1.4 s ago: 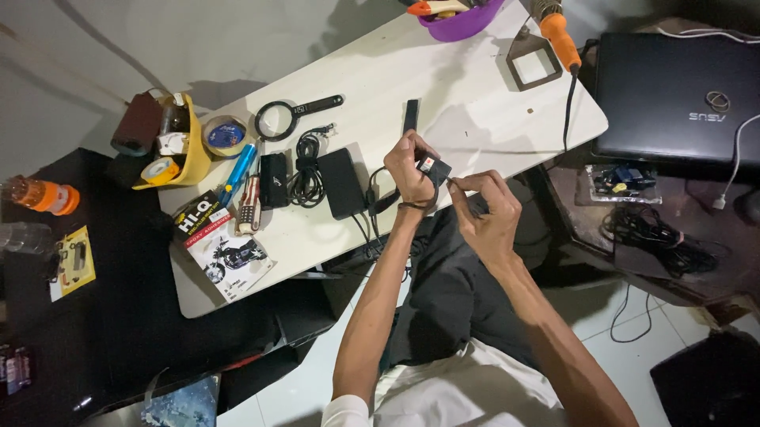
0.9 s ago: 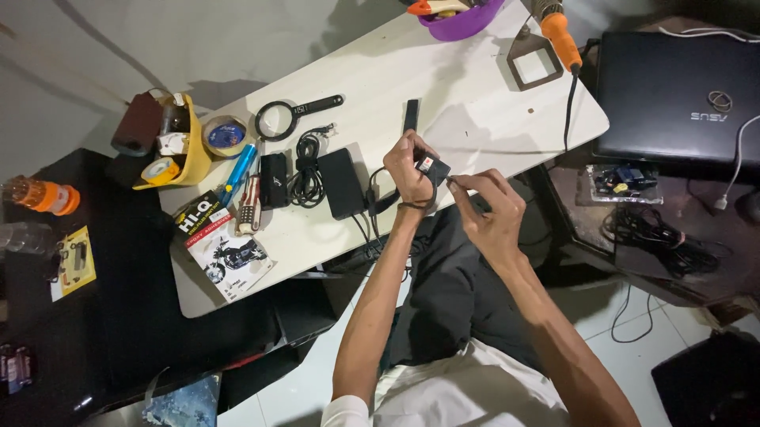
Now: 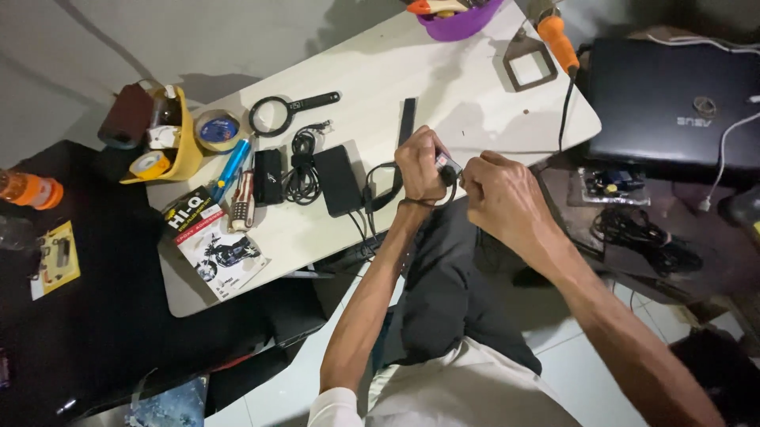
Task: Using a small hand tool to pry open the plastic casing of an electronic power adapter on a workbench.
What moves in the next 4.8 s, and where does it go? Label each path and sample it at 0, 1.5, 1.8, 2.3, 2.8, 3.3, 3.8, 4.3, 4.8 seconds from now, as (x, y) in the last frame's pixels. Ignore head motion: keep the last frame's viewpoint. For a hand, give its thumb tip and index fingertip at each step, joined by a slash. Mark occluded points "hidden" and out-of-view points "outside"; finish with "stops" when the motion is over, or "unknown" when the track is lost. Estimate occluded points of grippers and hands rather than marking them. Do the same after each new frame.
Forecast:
small black power adapter with white label: (446, 167) (430, 161) (437, 160) (432, 158) (430, 158) (434, 159) (442, 162) (437, 175) (440, 175)
small thin metal pry tool: (462, 176) (444, 168) (451, 164) (446, 166) (451, 167) (449, 167) (457, 168) (453, 185) (467, 185)
left hand: (433, 141)/(444, 162) (428, 136)/(429, 148) (421, 133)/(432, 151) (421, 138)/(429, 148) (417, 137)/(431, 150) (416, 136)/(431, 149) (425, 136)/(437, 153) (427, 146)/(443, 167) (428, 146)/(444, 167)
right hand: (473, 179)/(471, 189) (446, 173)/(453, 187) (463, 174)/(461, 183) (449, 175)/(451, 181) (447, 175)/(455, 181) (454, 172)/(463, 185) (470, 179)/(475, 192) (467, 201)/(470, 210) (470, 194)/(466, 198)

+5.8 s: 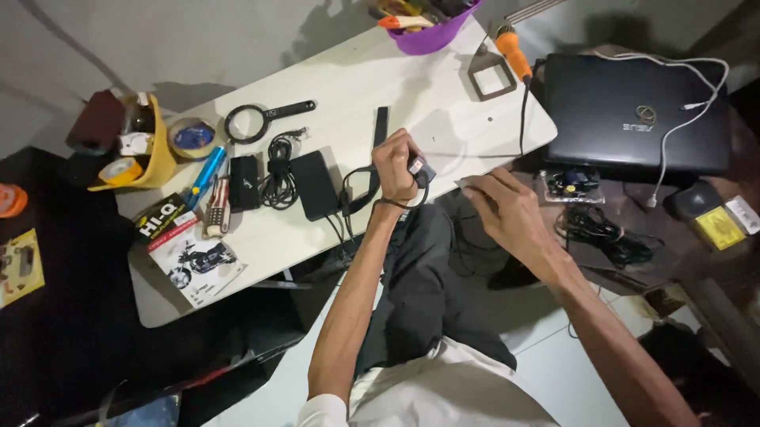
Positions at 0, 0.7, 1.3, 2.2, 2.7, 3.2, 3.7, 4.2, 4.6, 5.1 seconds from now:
small black power adapter with white label: (420, 171) (417, 172) (410, 166) (416, 168) (413, 166) (416, 166) (415, 166) (416, 165) (414, 169) (404, 166)
small thin metal pry tool: (464, 184) (438, 180) (426, 172) (443, 176) (453, 177) (446, 177) (444, 177) (443, 179) (451, 179) (462, 178)
right hand: (463, 193)/(461, 189) (438, 181)/(433, 179) (432, 177)/(429, 177) (433, 188)/(438, 194) (449, 176)/(445, 175) (442, 172)/(437, 169) (438, 171)/(433, 170) (434, 175)/(432, 175) (435, 184)/(437, 189) (462, 180)/(458, 177)

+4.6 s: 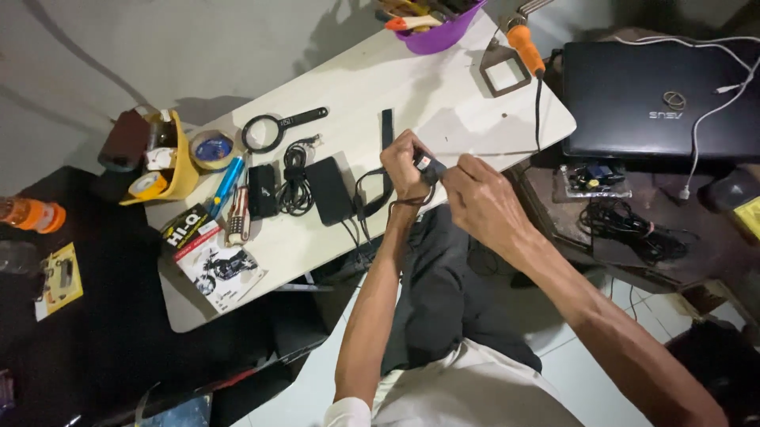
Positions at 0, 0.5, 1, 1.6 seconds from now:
small thin metal pry tool: (466, 176) (477, 176) (457, 176) (451, 175)
left hand: (416, 140)/(427, 155) (414, 137)/(420, 157) (407, 137)/(423, 157) (399, 137)/(420, 157)
right hand: (451, 182)/(452, 187) (477, 178)/(473, 174) (445, 171)/(441, 169) (440, 170)/(436, 165)

